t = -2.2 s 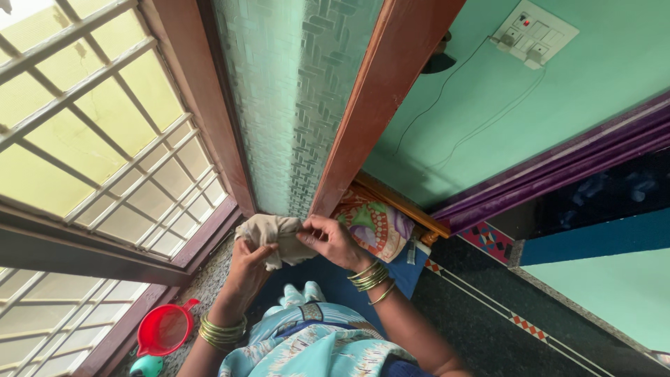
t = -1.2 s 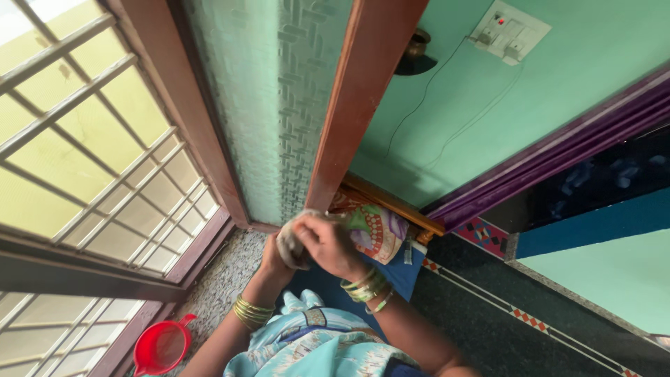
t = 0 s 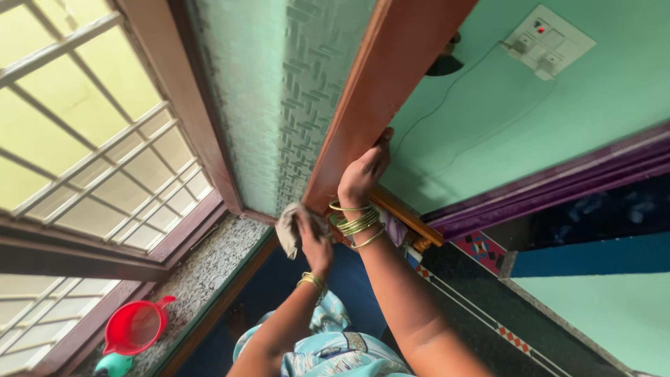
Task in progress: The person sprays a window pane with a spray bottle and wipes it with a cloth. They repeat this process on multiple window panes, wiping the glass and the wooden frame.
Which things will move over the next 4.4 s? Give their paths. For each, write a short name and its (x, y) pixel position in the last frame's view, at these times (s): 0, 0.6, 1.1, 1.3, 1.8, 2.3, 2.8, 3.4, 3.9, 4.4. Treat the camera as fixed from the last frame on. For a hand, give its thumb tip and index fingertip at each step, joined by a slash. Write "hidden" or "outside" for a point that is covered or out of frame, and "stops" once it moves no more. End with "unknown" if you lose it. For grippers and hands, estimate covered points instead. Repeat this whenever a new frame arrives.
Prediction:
beige cleaning cloth: (290, 226) (212, 100) (186, 118) (202, 161) (227, 193) (276, 147) (288, 222) (268, 119) outside (410, 80)
wood-framed patterned glass window shutter: (283, 99) (283, 65) (291, 87) (290, 85) (282, 76) (278, 91) (279, 112) (272, 68) (251, 78) (269, 53)
left hand: (320, 227)/(307, 215) (277, 140)/(260, 94) (237, 119)/(213, 100) (240, 156)/(221, 141) (234, 190)/(216, 184) (328, 208)/(325, 179) (317, 223)/(293, 216) (323, 172)/(329, 158) (385, 80)/(418, 22) (421, 131)/(434, 85)
right hand: (380, 144)/(384, 126) (377, 146)/(380, 125) (381, 157)/(377, 135) (381, 156)/(375, 136) (374, 153)/(375, 136) (371, 157)/(369, 137) (375, 155)/(370, 134) (366, 151)/(356, 135) (363, 148)/(362, 131) (371, 144)/(365, 130)

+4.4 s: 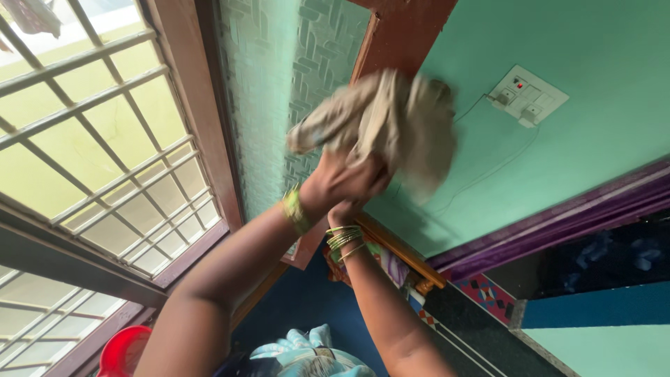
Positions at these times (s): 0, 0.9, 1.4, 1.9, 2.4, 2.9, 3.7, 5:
beige cleaning cloth: (382, 124) (98, 7) (201, 197) (267, 297) (248, 322) (256, 322) (284, 325) outside
wood-framed patterned glass window shutter: (277, 105) (279, 116) (284, 130) (275, 155) (197, 172) (140, 215) (103, 248) (117, 214)
left hand: (393, 163)/(401, 128) (164, 28)/outside (232, 202)/(214, 194) (257, 277)/(256, 271) (235, 284)/(217, 249) (177, 276)/(160, 281) (128, 252)/(77, 222) outside
right hand: (363, 178)/(359, 167) (363, 183)/(351, 173) (363, 186)/(353, 176) (335, 210)/(333, 198) (250, 306)/(253, 270) (251, 328)/(251, 300) (283, 318)/(285, 300) outside

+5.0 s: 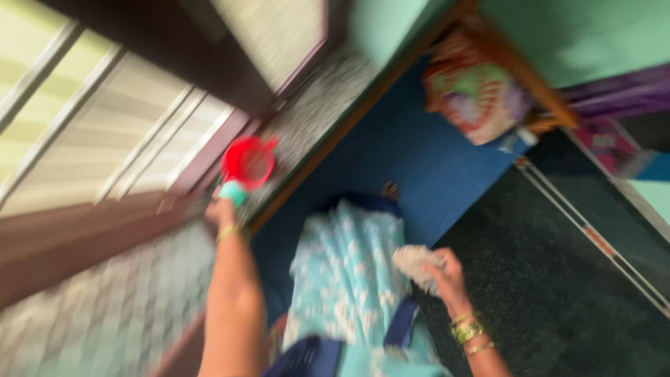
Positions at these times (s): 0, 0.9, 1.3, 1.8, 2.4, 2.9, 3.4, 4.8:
beige cleaning cloth: (416, 264) (381, 140) (360, 130) (347, 127) (274, 183) (254, 182) (255, 171) (249, 179)
green spray bottle with black trigger: (231, 195) (399, 247) (475, 206) (473, 201) hidden hidden hidden hidden
left hand: (216, 184)/(221, 200) (350, 216)/(352, 204) (395, 154)/(392, 144) (383, 133)/(376, 137) (247, 163)/(229, 127) (210, 168)/(219, 138) (217, 154)/(232, 129) (211, 165)/(226, 141)
right hand: (424, 263)/(428, 260) (382, 135)/(379, 120) (390, 120)/(364, 97) (361, 175)/(362, 96) outside unknown

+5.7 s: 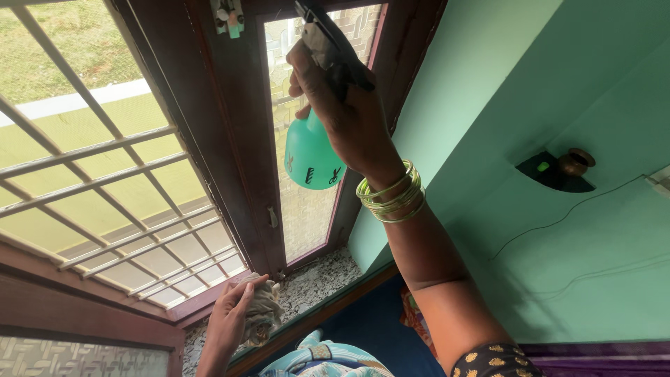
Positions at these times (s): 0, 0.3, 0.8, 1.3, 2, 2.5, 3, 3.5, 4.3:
beige cleaning cloth: (262, 310) (263, 312) (262, 310) (263, 312) (266, 313) (269, 315) (269, 316) (276, 318) (279, 322)
green spray bottle with black trigger: (315, 141) (309, 191) (309, 251) (310, 283) (325, 272) (342, 234) (358, 245) (375, 226) (350, 276)
left hand: (251, 286)/(264, 277) (253, 287)/(265, 276) (252, 286)/(265, 279) (257, 288)/(270, 282) (260, 291)/(273, 285) (262, 293)/(275, 287) (263, 294)/(276, 289) (271, 295)/(284, 292) (275, 300)/(286, 296)
right hand: (300, 67)/(291, 55) (285, 139)/(278, 126) (289, 208)/(285, 201) (286, 246)/(285, 240) (312, 233)/(310, 231) (343, 192)/(334, 189) (360, 201)/(355, 204) (385, 184)/(374, 185) (342, 239)/(339, 239)

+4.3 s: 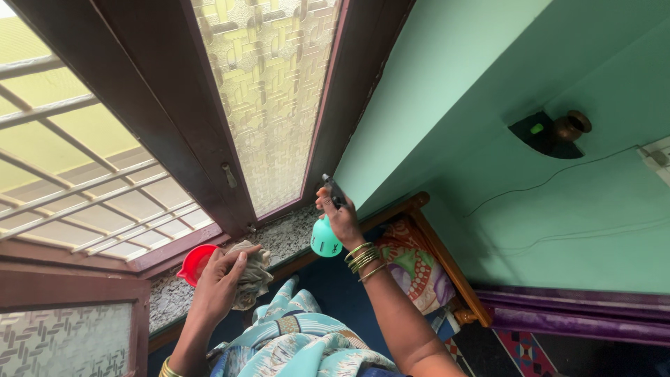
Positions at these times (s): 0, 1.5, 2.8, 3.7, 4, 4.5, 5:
beige cleaning cloth: (251, 276) (239, 281) (252, 283) (311, 259) (303, 291) (338, 313) outside
green spray bottle with black trigger: (327, 231) (246, 256) (351, 183) (322, 310) (319, 351) (196, 351) (189, 271)
left hand: (246, 254)/(259, 250) (233, 261)/(245, 254) (244, 262)/(256, 257) (315, 302)/(306, 273) (328, 353)/(322, 310) (269, 333)/(253, 302) (192, 298)/(157, 317)
right hand: (321, 193)/(318, 193) (243, 232)/(249, 224) (363, 137)/(353, 139) (290, 310)/(286, 272) (326, 286)/(309, 264) (345, 293)/(337, 299) (358, 362)/(347, 369)

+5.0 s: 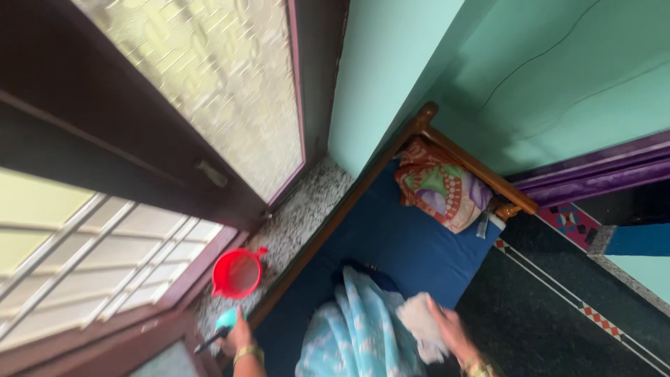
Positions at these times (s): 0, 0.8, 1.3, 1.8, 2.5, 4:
beige cleaning cloth: (421, 325) (380, 298) (371, 209) outside (282, 79) (292, 5)
left hand: (239, 300)/(215, 330) (266, 292)/(268, 298) (274, 210)/(270, 205) outside outside outside
right hand: (429, 299)/(419, 308) (388, 298)/(394, 301) (386, 182)/(384, 190) outside (273, 86)/(291, 59) (278, 21)/(283, 11)

